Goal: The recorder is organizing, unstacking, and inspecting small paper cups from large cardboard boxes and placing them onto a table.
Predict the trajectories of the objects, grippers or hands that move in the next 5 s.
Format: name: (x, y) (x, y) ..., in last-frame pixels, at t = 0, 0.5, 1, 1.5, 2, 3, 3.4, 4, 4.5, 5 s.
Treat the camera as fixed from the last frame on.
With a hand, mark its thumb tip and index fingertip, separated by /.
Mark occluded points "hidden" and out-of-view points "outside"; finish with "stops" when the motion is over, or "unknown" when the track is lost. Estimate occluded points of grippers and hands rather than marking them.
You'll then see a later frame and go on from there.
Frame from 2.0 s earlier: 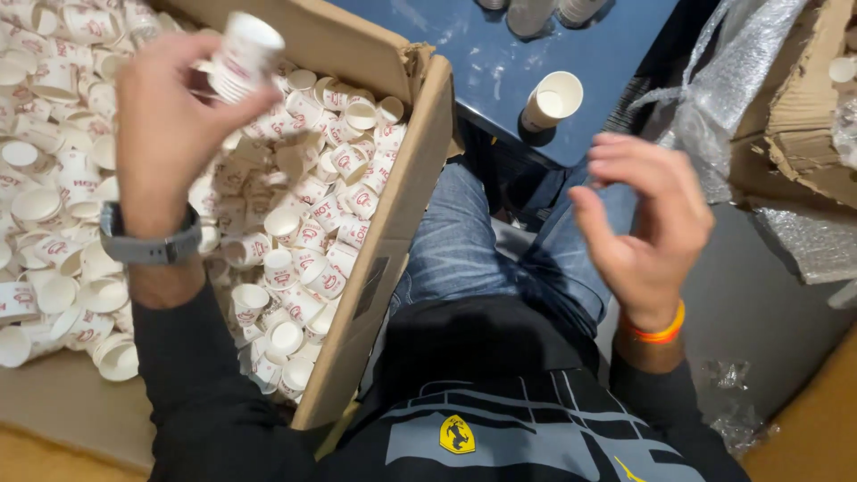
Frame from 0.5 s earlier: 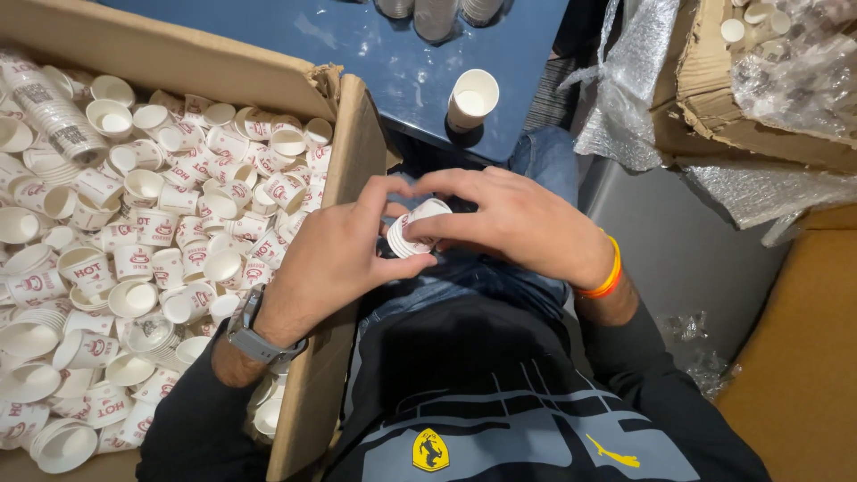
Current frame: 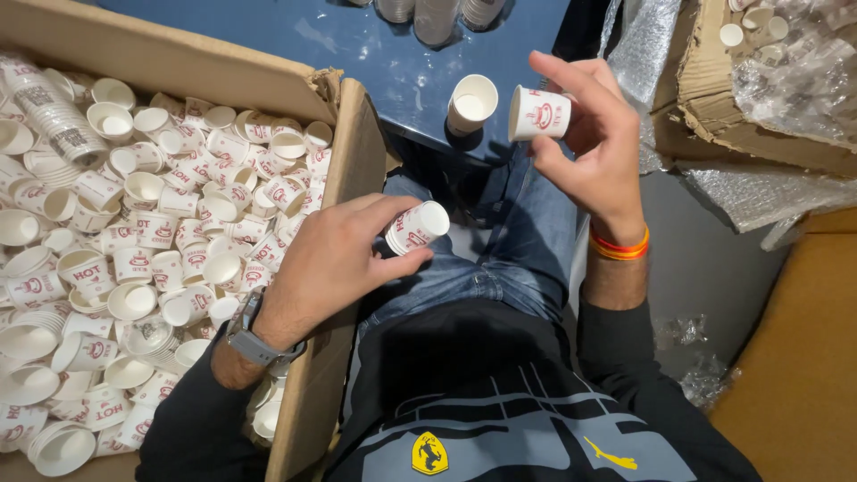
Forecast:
short stack of printed paper cups: (416, 228) (417, 227) (414, 225) (412, 241) (418, 234) (459, 179) (474, 172) (445, 85) (492, 94) hidden
white paper cup with red print: (540, 114) (521, 122) (488, 82) hidden hidden hidden hidden hidden hidden hidden
left hand: (426, 255)/(414, 205) (426, 255)/(413, 204) (429, 257)/(410, 181) (431, 272)/(408, 179) (432, 266)/(420, 216) (471, 216)/(469, 153) (477, 205)/(478, 139) (452, 124)/(435, 80) (492, 120)/(475, 95) (134, 52)/(123, 31)
right hand: (532, 137)/(533, 67) (530, 142)/(539, 86) (488, 113)/(500, 94) (450, 249)/(410, 221) (520, 107)/(541, 48) (465, 226)/(494, 177) (485, 210)/(515, 162) (506, 114)/(518, 68) (451, 145)/(482, 91) (465, 119)/(497, 86)

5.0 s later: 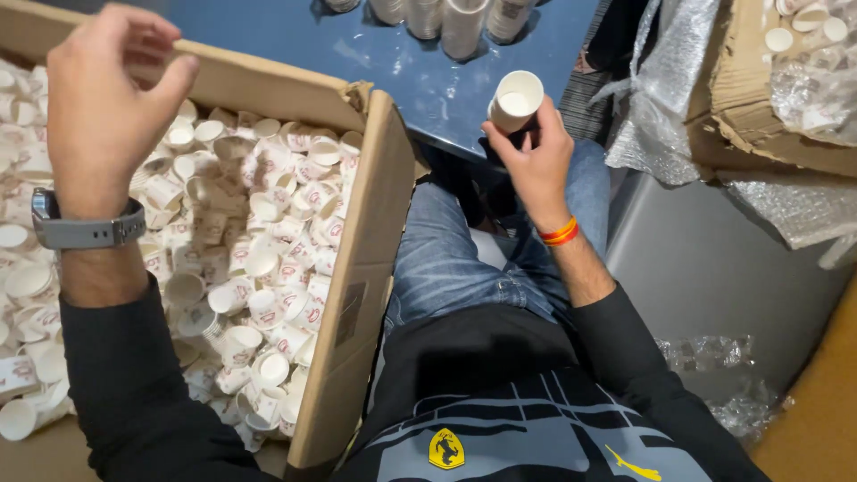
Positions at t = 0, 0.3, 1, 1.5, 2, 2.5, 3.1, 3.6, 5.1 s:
white paper cup with red print: hidden hidden (271, 169) (274, 183) (279, 205) (462, 267) (476, 61) (527, 100) hidden
left hand: (189, 77)/(181, 60) (254, 154)/(252, 141) (255, 170)/(269, 157) (261, 189)/(264, 182) (293, 213)/(303, 183) (424, 268)/(452, 254) (490, 92)/outside (518, 122)/(537, 59) (238, 162)/(206, 133)
right hand: (484, 128)/(516, 96) (480, 123)/(522, 80) (529, 225)/(548, 195) (523, 244)/(536, 219) (508, 255)/(526, 219) (448, 297)/(438, 266) (517, 108)/(561, 94) (492, 127)/(548, 75) (463, 131)/(497, 92)

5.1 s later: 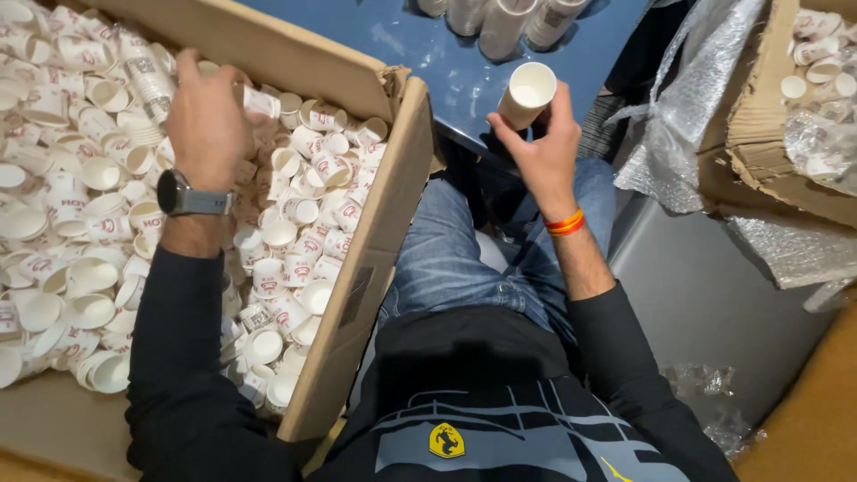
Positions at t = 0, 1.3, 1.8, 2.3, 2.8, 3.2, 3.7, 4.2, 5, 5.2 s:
tall stack of white paper cups: (525, 96) (525, 96) (514, 46) (530, 112) (530, 112) (530, 112) (530, 112) (530, 49) (528, 106) (528, 106)
few nested white paper cups: (257, 103) (520, 81) hidden hidden hidden hidden hidden hidden hidden hidden
white paper cup with red print: hidden hidden hidden (299, 126) (446, 153) (543, 42) (544, 94) hidden hidden hidden
white paper cup with red print: hidden hidden hidden hidden (488, 162) (541, 82) hidden hidden hidden hidden
left hand: (265, 119)/(238, 85) (448, 241)/(457, 207) (298, 197)/(294, 172) (311, 141)/(313, 103) (428, 178)/(435, 114) (535, 76)/outside (543, 120)/(564, 63) (437, 197)/(447, 155) (318, 145)/(309, 120) (332, 166)/(319, 139)
right hand: (491, 119)/(529, 85) (496, 115)/(531, 63) (492, 77)/(563, 27) (492, 171)/(602, 112) (480, 188)/(496, 137) (530, 112)/(558, 76) (496, 140)/(535, 93) (490, 93)/(523, 59) (521, 161)/(601, 109) (525, 167)/(587, 120)

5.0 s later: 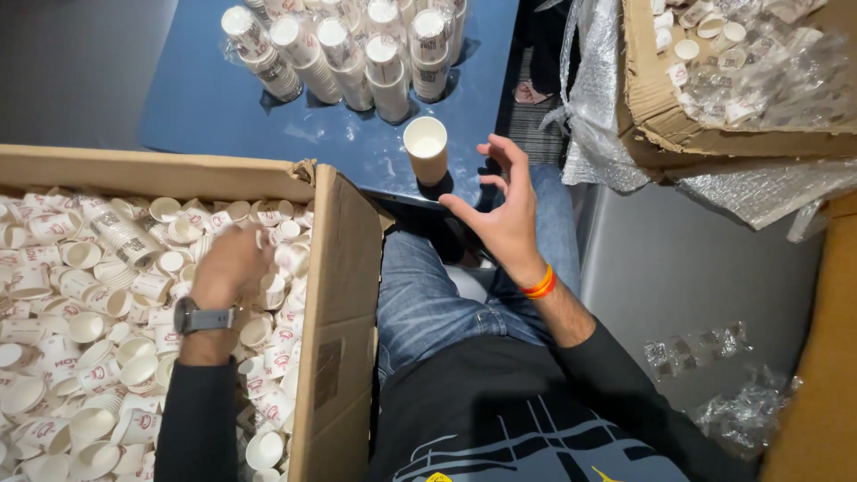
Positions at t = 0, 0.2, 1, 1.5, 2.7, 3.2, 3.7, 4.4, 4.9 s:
white paper cup with red print: hidden (285, 239) (408, 255) (439, 123) hidden hidden hidden hidden hidden
clear plastic sleeve: (696, 349) (696, 349) (696, 349) (696, 349) (696, 349) (696, 349) (705, 342) (637, 312) (542, 185)
left hand: (270, 236)/(256, 216) (289, 250)/(271, 229) (375, 286)/(355, 229) (395, 327)/(393, 297) (591, 131)/(601, 123) (523, 142)/(516, 135) (509, 331)/(508, 307) (509, 309)/(509, 283) (555, 255)/(552, 231)
right hand: (443, 201)/(494, 136) (446, 206)/(484, 149) (395, 275)/(378, 226) (424, 150)/(439, 126) (318, 412)/(320, 354) (543, 334)/(551, 314) (658, 334)/(664, 332) (641, 286)/(640, 276) (582, 221)/(607, 210)

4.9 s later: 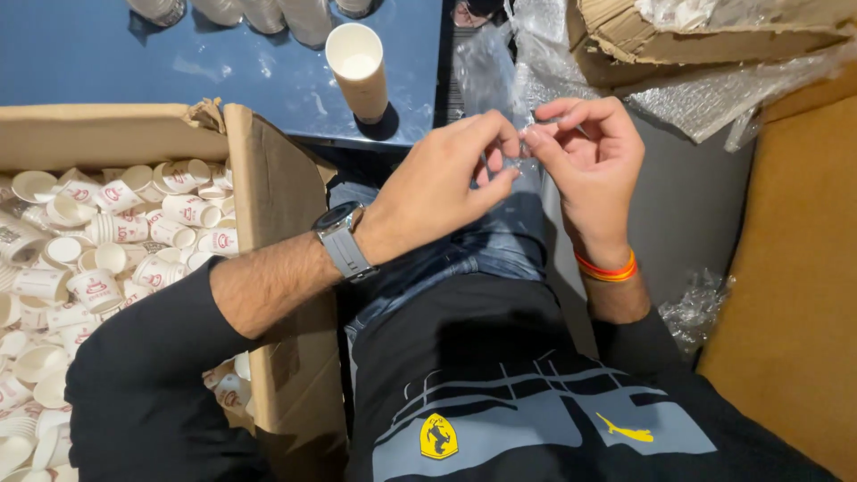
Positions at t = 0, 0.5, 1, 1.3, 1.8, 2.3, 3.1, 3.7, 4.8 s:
tall stack of white paper cups: (359, 72) (359, 72) (359, 72) (359, 72) (359, 72) (359, 72) outside (583, 39) (550, 53)
clear plastic sleeve: (493, 94) (528, 139) (540, 123) (547, 259) (516, 212) (476, 155) (458, 133) (459, 163) (445, 190)
left hand: (514, 176)/(508, 149) (503, 145)/(508, 131) (518, 160)/(523, 136) (509, 392)/(535, 372) (525, 312)/(525, 102) (507, 202)/(495, 111) (489, 158)/(466, 91) (499, 183)/(483, 115) (502, 199)/(488, 110)
right hand: (538, 137)/(564, 121) (516, 166)/(570, 123) (584, 177)/(650, 150) (655, 392)/(682, 360) (567, 215)/(613, 179) (387, 128)/(415, 24) (572, 50)/outside (510, 151)/(568, 33) (508, 145)/(556, 38)

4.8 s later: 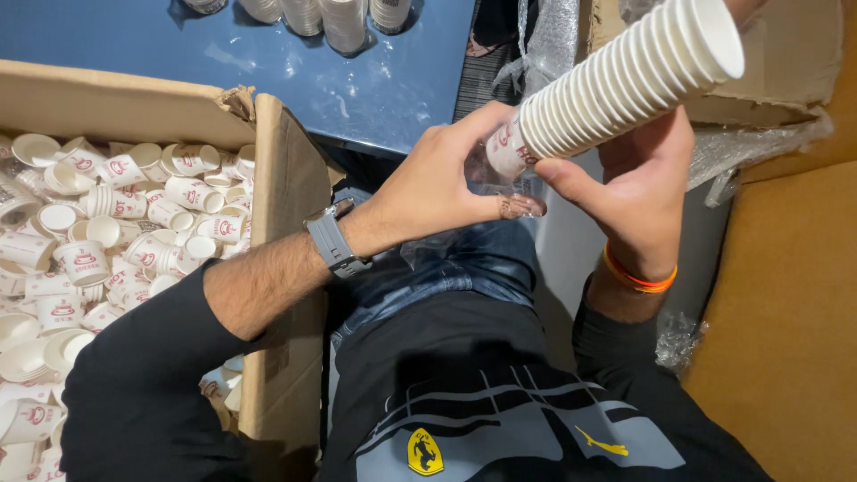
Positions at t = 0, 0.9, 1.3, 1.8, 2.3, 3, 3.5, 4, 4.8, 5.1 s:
tall stack of white paper cups: (609, 84) (575, 92) (564, 89) (526, 119) (520, 141) (494, 158) (491, 181) (510, 177) (502, 178) (504, 164)
clear plastic sleeve: (482, 201) (463, 217) (467, 220) (468, 215) (472, 201) (465, 194) (485, 182) (511, 169) (501, 174) (501, 160)
left hand: (534, 216)/(530, 130) (530, 199)/(531, 129) (532, 194)/(537, 129) (535, 191)/(539, 115) (530, 187)/(526, 108) (524, 163)/(524, 76) (516, 140)/(521, 63) (536, 198)/(542, 136) (516, 203)/(512, 127) (517, 195)/(515, 106)
right hand: (547, 166)/(606, 72) (528, 168)/(566, 86) (536, 161)/(603, 34) (576, 131)/(579, 73) (574, 132)/(563, 124) (542, 121)/(513, 119) (534, 161)/(542, 138) (573, 132)/(583, 115) (529, 142)/(546, 130) (519, 143)/(541, 132)

